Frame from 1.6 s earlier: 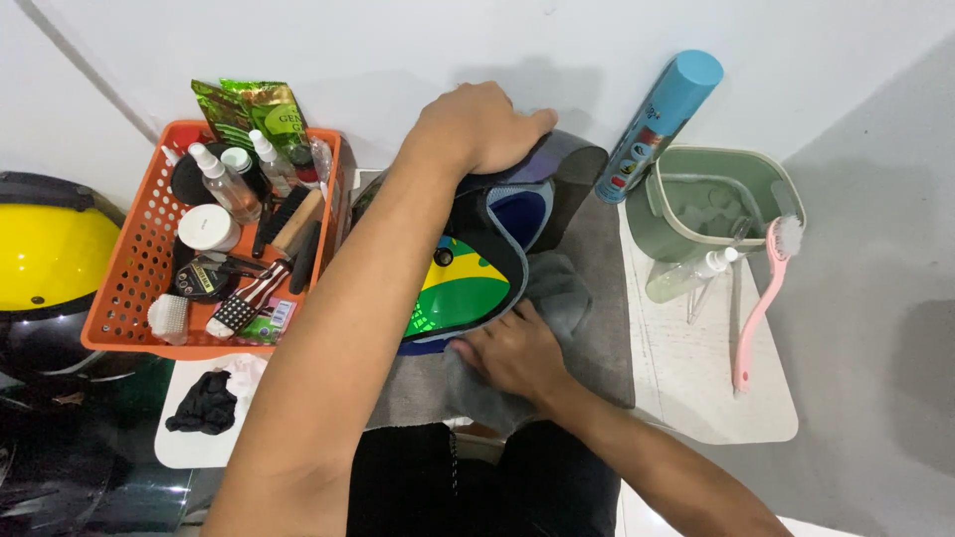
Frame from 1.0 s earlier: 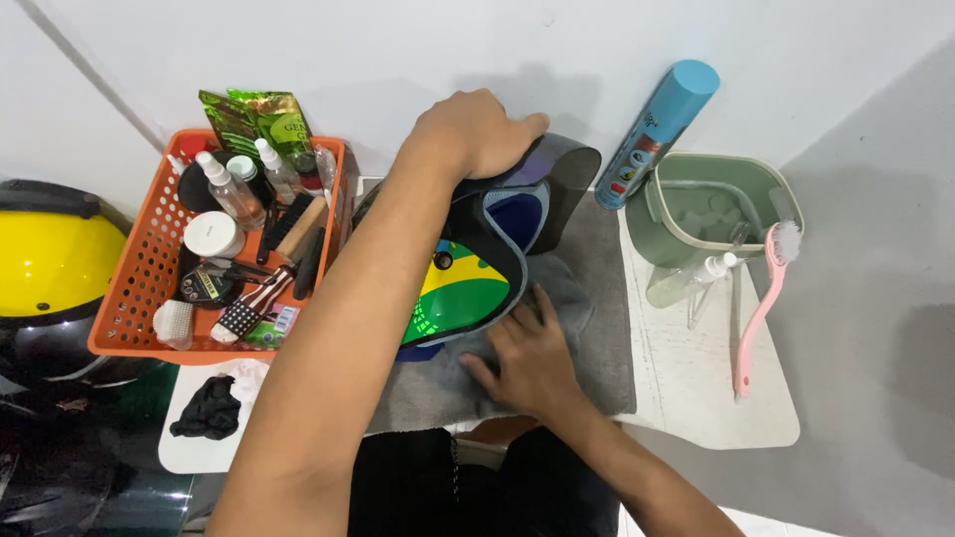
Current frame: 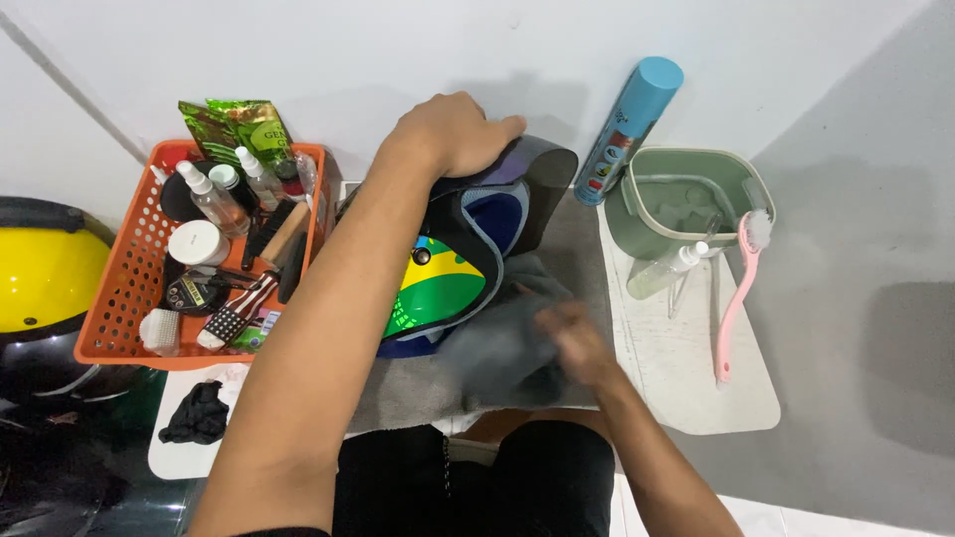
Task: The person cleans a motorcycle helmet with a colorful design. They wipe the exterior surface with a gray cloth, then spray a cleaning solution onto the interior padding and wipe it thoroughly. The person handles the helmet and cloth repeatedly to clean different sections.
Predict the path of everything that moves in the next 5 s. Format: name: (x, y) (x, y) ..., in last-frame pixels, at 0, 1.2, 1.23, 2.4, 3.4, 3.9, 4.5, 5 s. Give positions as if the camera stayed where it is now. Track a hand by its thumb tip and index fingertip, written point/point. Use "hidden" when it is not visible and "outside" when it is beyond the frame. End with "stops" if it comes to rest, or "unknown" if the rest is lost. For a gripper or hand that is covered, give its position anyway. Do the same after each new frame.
black helmet with green and yellow design: (445, 239) (447, 233) (449, 233) (445, 269) (441, 280) (451, 260) stops
gray cloth: (504, 340) (538, 311) (532, 315) (602, 335) (597, 341) stops
clear spray bottle: (666, 270) (666, 270) (666, 270) (666, 270) (666, 270) (666, 270) (686, 282) (573, 336)
left hand: (516, 124)/(476, 146) (527, 126)/(484, 129) (527, 127)/(485, 131) (515, 172)/(493, 158) (531, 193)/(496, 168) (542, 157)/(499, 151) (547, 150)/(502, 157) (546, 149)/(498, 152)
right hand: (549, 319)/(542, 319) (546, 272)/(533, 298) (527, 296)/(526, 304) (592, 335)/(614, 321) (503, 314)/(510, 306) (608, 295)/(666, 267) (675, 265)/(705, 254) (580, 318)/(574, 299)

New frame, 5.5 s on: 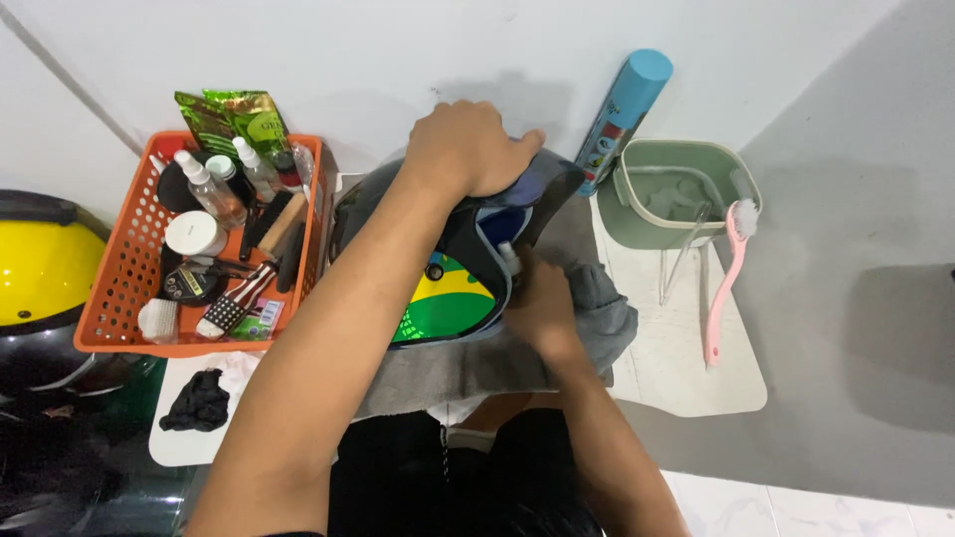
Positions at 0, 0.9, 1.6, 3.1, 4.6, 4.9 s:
clear spray bottle: (515, 272) hidden (526, 375) (497, 355) (633, 241) (672, 236)
left hand: (529, 131)/(487, 142) (544, 138)/(498, 144) (543, 140)/(504, 151) (551, 147)/(509, 154) (551, 141)/(503, 151) (552, 139)/(506, 150)
right hand: (491, 277)/(511, 268) (495, 321)/(495, 264) (526, 338)/(508, 299) (495, 358)/(485, 326) (617, 231)/(638, 211) (688, 230)/(702, 216)

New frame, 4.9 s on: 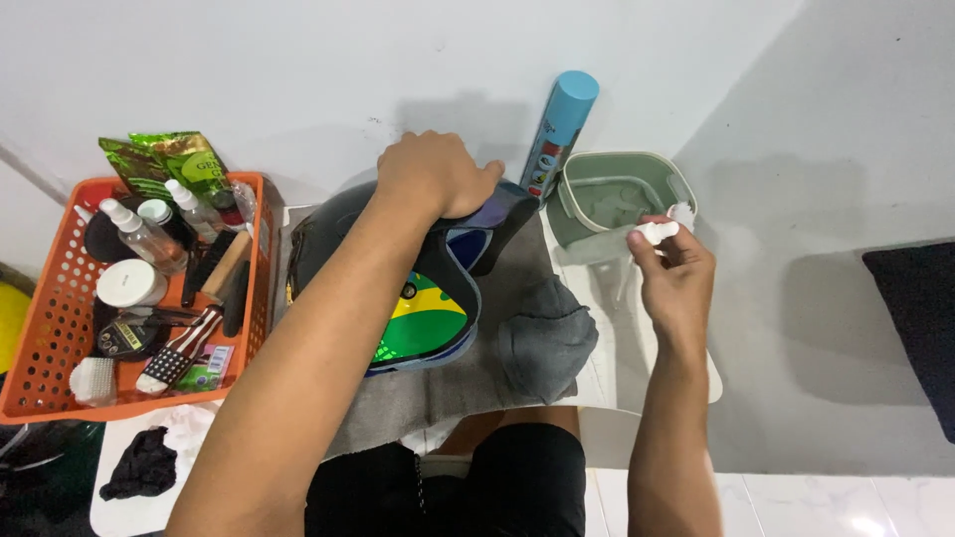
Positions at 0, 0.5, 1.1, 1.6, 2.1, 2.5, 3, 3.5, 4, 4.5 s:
clear spray bottle: (615, 245) (598, 249) stops
clear toothbrush: (627, 276) (635, 267) (644, 259) hidden hidden hidden hidden hidden hidden hidden
right hand: (632, 237)/(643, 222) (590, 245)/(606, 228) (646, 274)/(658, 245) (499, 313)/(497, 320) (473, 309)/(480, 305) (469, 350)/(486, 346) (489, 331)/(503, 332) (459, 356)/(470, 346) (479, 352)/(482, 357) (479, 291)/(487, 305)

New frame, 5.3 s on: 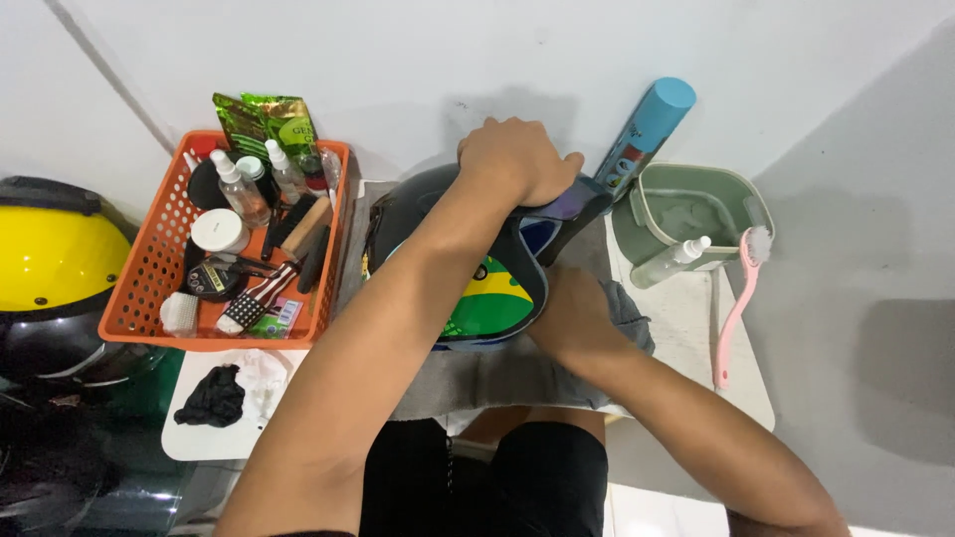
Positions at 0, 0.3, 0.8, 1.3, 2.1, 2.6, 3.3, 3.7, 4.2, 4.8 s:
right hand: (527, 289)/(542, 310) (535, 296)/(547, 313) (505, 336)/(512, 364) (510, 348)/(521, 363) (552, 318)/(554, 340) (543, 293)/(544, 313) (539, 358)/(536, 358) (554, 348)/(551, 343) (542, 349)/(534, 347) (541, 306)/(546, 331)

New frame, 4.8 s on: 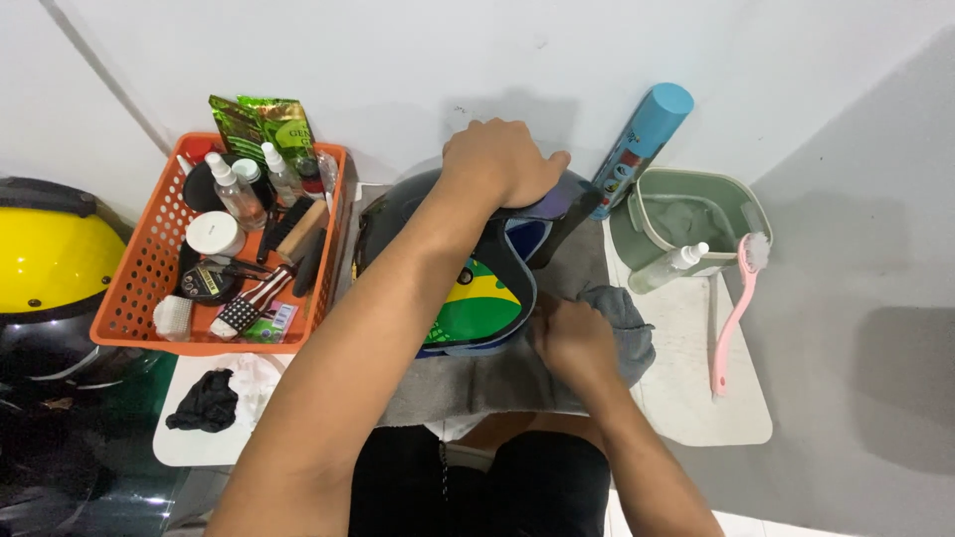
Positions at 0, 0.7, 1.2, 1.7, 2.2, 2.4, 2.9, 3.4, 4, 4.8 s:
black helmet with green and yellow design: (466, 251) (470, 252) (474, 252) (470, 252) (463, 252) (456, 260) (480, 323) (520, 339) (493, 321) (479, 254)
left hand: (555, 152)/(515, 169) (561, 157)/(522, 170) (567, 165)/(527, 172) (563, 163)/(523, 172) (554, 157)/(514, 166) (546, 159)/(501, 162) (562, 280)/(519, 218) (611, 325)/(569, 249) (595, 266)/(546, 205) (572, 165)/(531, 160)
right hand: (538, 308)/(543, 333) (536, 342)/(540, 352) (558, 338)/(564, 363) (540, 303)/(545, 323) (506, 354)/(502, 356) (540, 340)/(554, 355) (556, 388)/(550, 379) (547, 414)/(548, 406) (530, 361)/(546, 356) (552, 327)/(563, 343)

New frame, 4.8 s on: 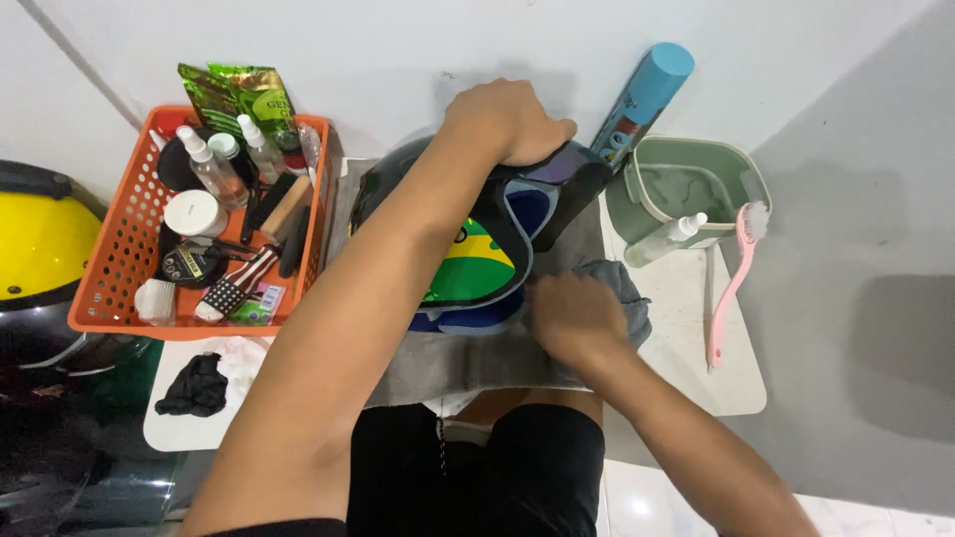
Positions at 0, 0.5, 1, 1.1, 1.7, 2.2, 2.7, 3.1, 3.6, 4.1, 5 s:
gray cloth: (621, 303) (621, 303) (621, 303) (621, 303) (621, 303) (621, 303) (621, 303) (621, 303) (592, 321) (512, 305) (538, 324)
clear toothbrush: hidden hidden hidden (489, 329) hidden hidden (699, 262) (700, 251) (687, 261) stops
right hand: (542, 299)/(554, 316) (519, 285)/(521, 286) (526, 335)/(527, 322) (502, 327)/(508, 315) (493, 313)/(501, 294) (534, 293)/(541, 313) (692, 282)/(699, 258) (694, 266)/(702, 253) (609, 308)/(624, 297) (496, 311)/(500, 283) (453, 322)/(465, 282)

